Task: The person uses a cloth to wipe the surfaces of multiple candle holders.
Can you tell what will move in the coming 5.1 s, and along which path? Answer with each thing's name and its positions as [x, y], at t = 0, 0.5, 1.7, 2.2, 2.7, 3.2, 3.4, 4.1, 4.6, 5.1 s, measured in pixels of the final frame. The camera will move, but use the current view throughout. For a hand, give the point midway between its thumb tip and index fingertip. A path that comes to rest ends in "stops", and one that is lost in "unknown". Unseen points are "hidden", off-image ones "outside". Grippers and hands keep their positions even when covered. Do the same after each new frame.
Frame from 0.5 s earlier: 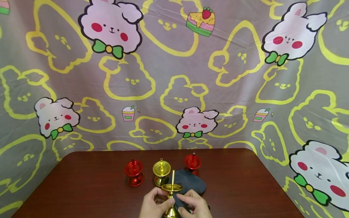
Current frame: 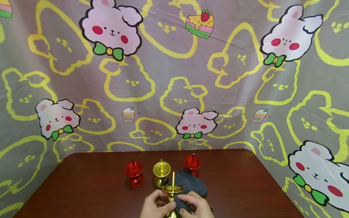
gold candle holder: [172, 200] [179, 202] [204, 191] [211, 179] [216, 173] [216, 170] stops
dark gray cloth with pink lining: [189, 189] [192, 192] [249, 203] [267, 206] [274, 205] [265, 198] [261, 193] [244, 174] [240, 177] [241, 177]
left hand: [172, 201] [179, 202] [205, 192] [213, 180] [217, 176] [217, 172] [217, 174] [195, 199] [163, 201] [144, 198]
right hand: [178, 204] [189, 206] [257, 189] [279, 190] [287, 185] [274, 178] [270, 172] [254, 158] [251, 166] [251, 166]

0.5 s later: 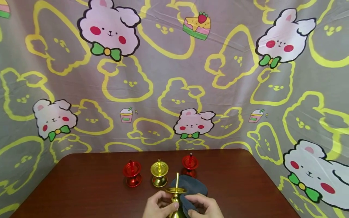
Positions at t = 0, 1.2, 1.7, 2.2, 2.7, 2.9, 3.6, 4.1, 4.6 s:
gold candle holder: [176, 202] [201, 190] [208, 179] [213, 173] [214, 170] stops
dark gray cloth with pink lining: [190, 191] [245, 201] [263, 204] [269, 203] [261, 196] [257, 191] [241, 173] [237, 177] [237, 177]
left hand: [176, 201] [202, 191] [210, 179] [214, 175] [215, 172] [214, 173] [193, 198] [160, 200] [141, 198]
right hand: [186, 205] [253, 187] [274, 188] [282, 183] [270, 176] [266, 171] [250, 157] [247, 166] [247, 165]

